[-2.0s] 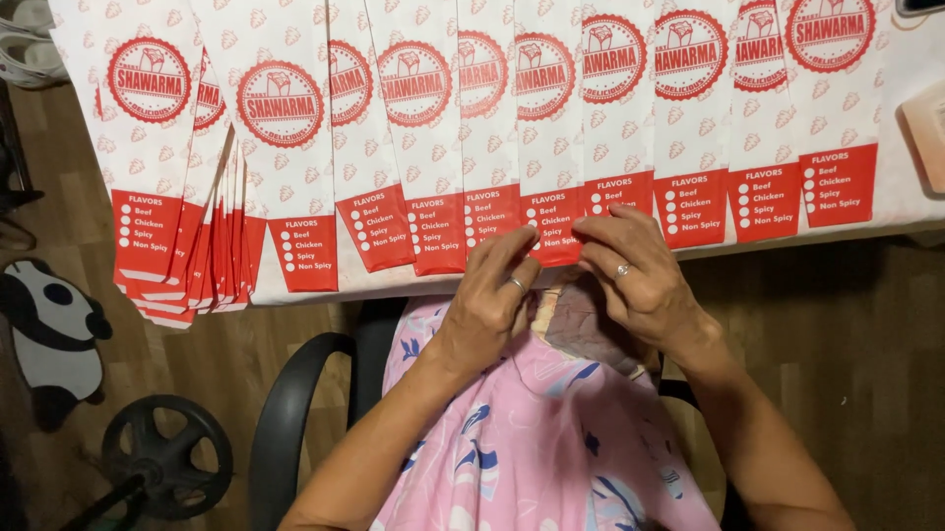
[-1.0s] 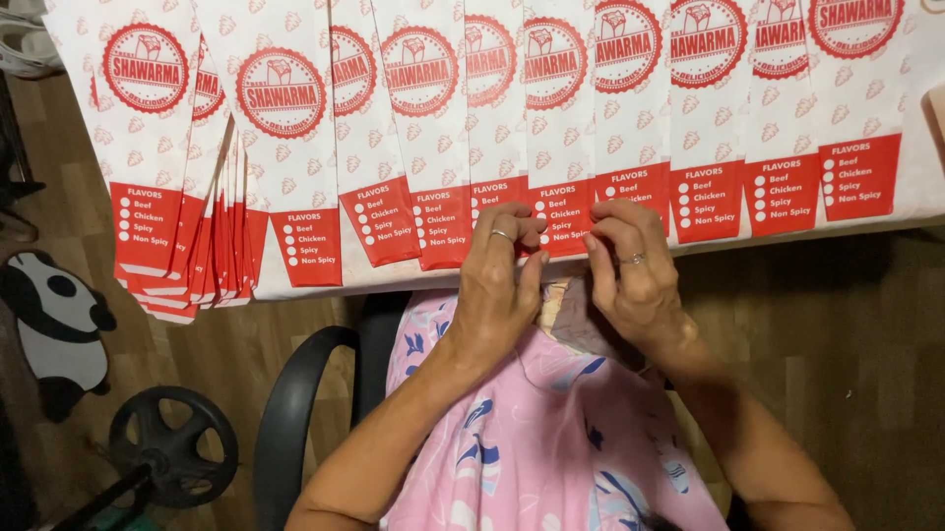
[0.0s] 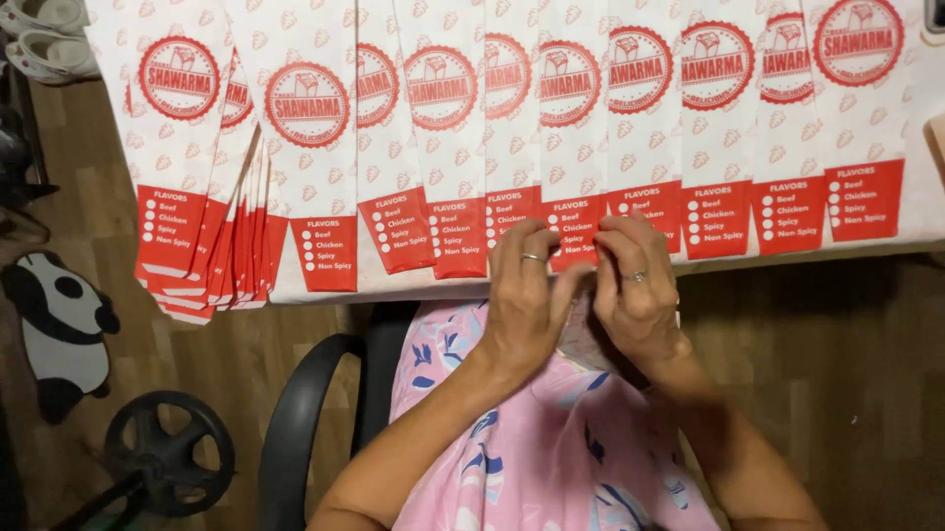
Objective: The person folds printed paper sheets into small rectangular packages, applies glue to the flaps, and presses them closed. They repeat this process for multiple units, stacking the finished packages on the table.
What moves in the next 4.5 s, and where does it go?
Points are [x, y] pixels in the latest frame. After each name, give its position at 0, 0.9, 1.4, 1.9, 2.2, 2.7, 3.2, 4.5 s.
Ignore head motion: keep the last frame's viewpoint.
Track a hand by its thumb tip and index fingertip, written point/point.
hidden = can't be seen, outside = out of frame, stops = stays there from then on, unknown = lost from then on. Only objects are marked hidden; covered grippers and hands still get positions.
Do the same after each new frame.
left hand: [586, 263]/[559, 239] [499, 272]/[495, 258] [494, 280]/[492, 270] [500, 265]/[490, 274] [497, 269]/[485, 270] [503, 258]/[489, 246] [491, 259]/[490, 246] [425, 285]/[400, 247]
right hand: [596, 241]/[597, 234] [534, 265]/[518, 251] [535, 270]/[537, 262] [529, 260]/[541, 261] [507, 262]/[529, 244] [526, 256]/[529, 243] [531, 251]/[533, 239] [464, 282]/[461, 262]

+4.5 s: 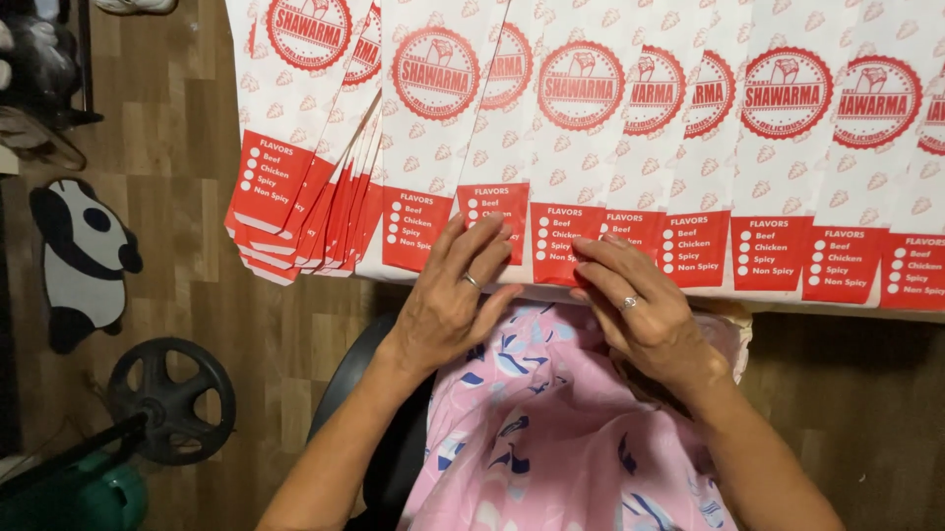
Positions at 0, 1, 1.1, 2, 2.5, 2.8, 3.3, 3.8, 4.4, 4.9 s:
red and white shawarma paper bag: [499, 127] [499, 127] [499, 127] [499, 127] [499, 127] [499, 127] [499, 127] [501, 144] stops
left hand: [527, 283]/[511, 240] [535, 296]/[543, 278] [533, 290]/[541, 271] [537, 265]/[527, 247] [547, 265]/[541, 250] [545, 267]/[543, 249] [483, 273]/[482, 252] [473, 279]/[470, 247] [465, 275]/[460, 272] [465, 270]/[453, 262]
right hand: [574, 287]/[574, 265] [581, 286]/[579, 280] [578, 286]/[579, 282] [566, 264]/[579, 260] [580, 270]/[582, 265] [556, 270]/[579, 254] [549, 270]/[541, 252] [495, 286]/[491, 260] [496, 277]/[502, 271] [475, 267]/[494, 258]

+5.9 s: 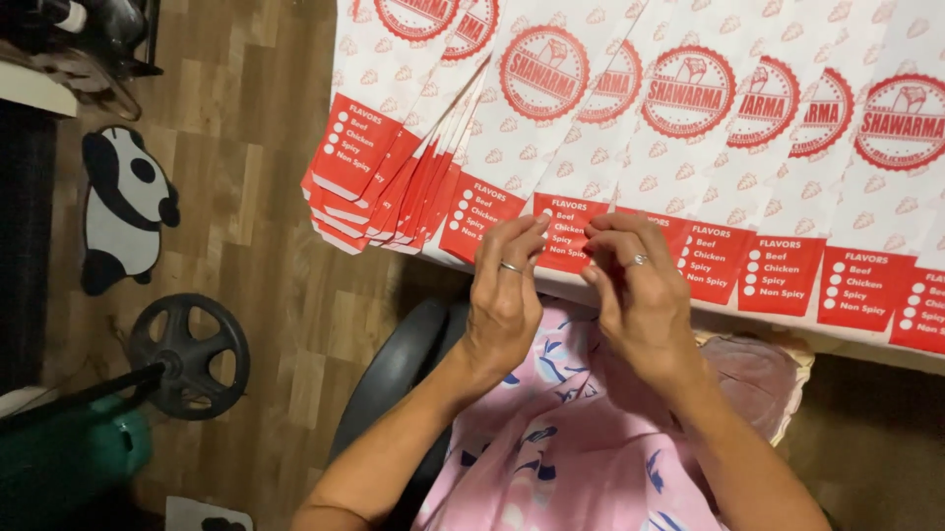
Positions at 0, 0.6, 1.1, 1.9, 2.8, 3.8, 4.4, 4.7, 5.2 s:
red and white shawarma paper bag: [517, 133] [517, 132] [507, 124] [504, 125] [507, 127] [499, 142] [500, 137] [514, 141] [520, 122]
gray cloth pad with yellow trim: [750, 386] [750, 386] [750, 386] [750, 386] [750, 386] [750, 386] [750, 386] [750, 386] [725, 394]
left hand: [531, 249]/[545, 240] [465, 261]/[466, 229] [467, 258]/[467, 240] [451, 258]/[463, 246] [467, 242]/[446, 240] [453, 246]/[447, 235] [457, 238]/[448, 221] [463, 247]/[468, 230] [717, 428]/[729, 402]
right hand: [584, 262]/[590, 247] [478, 286]/[482, 256] [492, 263]/[498, 248] [495, 259]/[498, 254] [504, 247]/[516, 254] [474, 254]/[509, 240] [502, 252]/[513, 246] [513, 254]/[521, 248] [746, 416]/[768, 399]

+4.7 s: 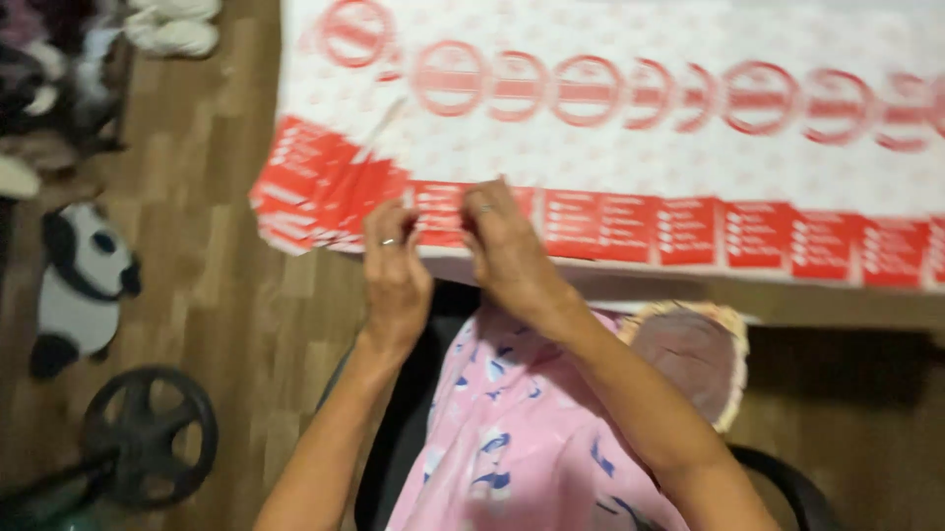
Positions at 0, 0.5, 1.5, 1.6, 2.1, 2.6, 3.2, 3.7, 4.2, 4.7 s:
left hand: [411, 230]/[414, 214] [668, 373]/[674, 347] [673, 364]/[686, 355] [662, 361]/[668, 354] [673, 352]/[653, 347] [752, 350]/[683, 330] [758, 253]/[746, 240] [820, 253]/[823, 244] [804, 251]/[806, 243] [591, 136]/[578, 106]
right hand: [458, 234]/[463, 224] [695, 363]/[709, 341] [697, 377]/[712, 352] [690, 373]/[701, 353] [695, 353]/[712, 376] [760, 346]/[771, 338] [784, 244]/[786, 231] [856, 249]/[864, 234] [851, 246]/[856, 223] outside

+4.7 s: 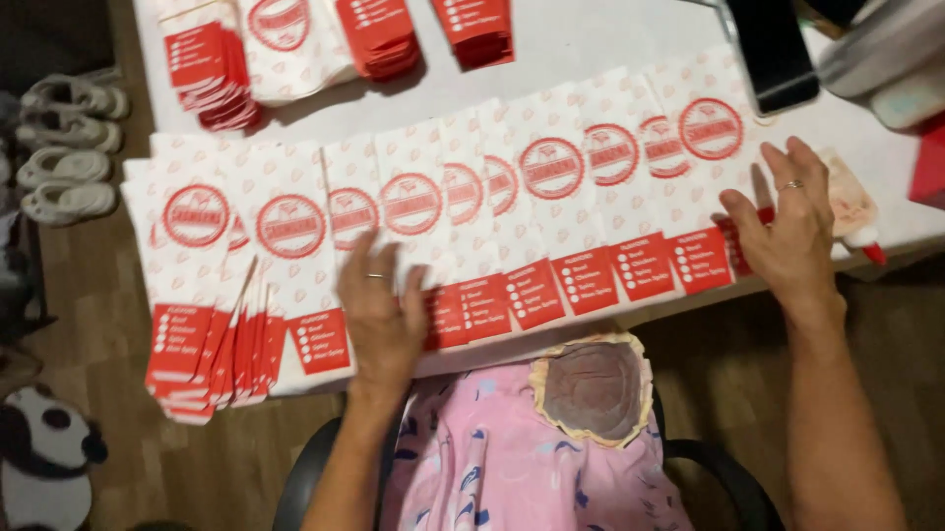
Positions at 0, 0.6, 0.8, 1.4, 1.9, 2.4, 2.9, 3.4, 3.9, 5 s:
red and white shawarma paper bag: [301, 270] [343, 258] hidden hidden hidden hidden hidden hidden hidden hidden
bunch of shawarma paper bags: hidden [559, 211] [492, 218] [473, 217] [506, 207] [461, 201] [470, 210] [489, 205] [518, 237] [518, 236]
left hand: [415, 267]/[395, 248] [432, 277]/[382, 224] [431, 253]/[367, 211] [468, 230]/[408, 209] [505, 222]/[471, 199] [472, 215]/[449, 217] [463, 221]/[436, 197] [514, 241]/[493, 181] [445, 236]/[402, 167] [459, 236]/[428, 191]
right hand: [731, 194]/[768, 148] [593, 225]/[633, 163] [562, 240]/[600, 175] [531, 229]/[580, 182] [508, 248]/[540, 175] [554, 220]/[540, 209] [580, 235]/[579, 233] [574, 251]/[594, 236] [582, 245]/[632, 188] [657, 236]/[652, 232]

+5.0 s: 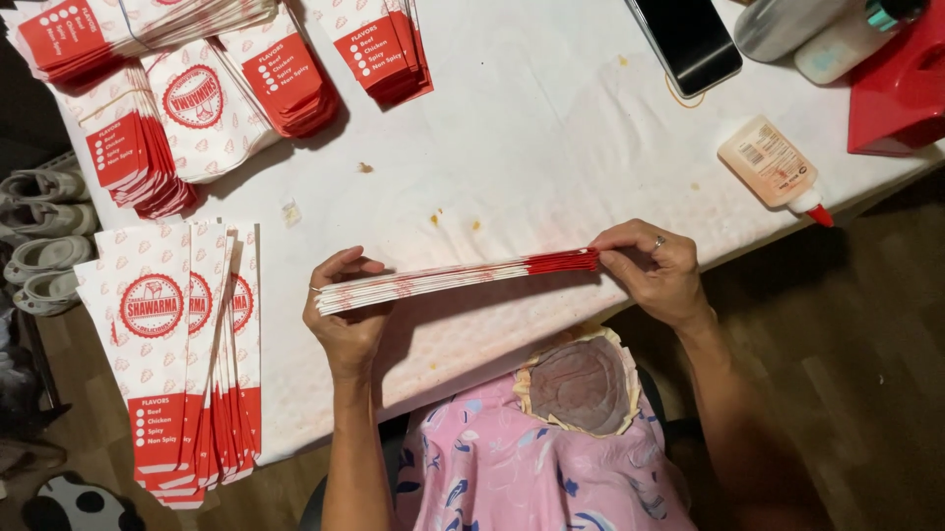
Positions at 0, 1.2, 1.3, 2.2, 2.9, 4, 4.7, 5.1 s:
right hand: [599, 249]/[592, 246] [597, 248]/[594, 246] [602, 246]/[598, 243] [577, 277]/[582, 216] [604, 243]/[601, 240] [610, 241]/[607, 238] [591, 242]/[590, 236] [571, 285]/[580, 220]

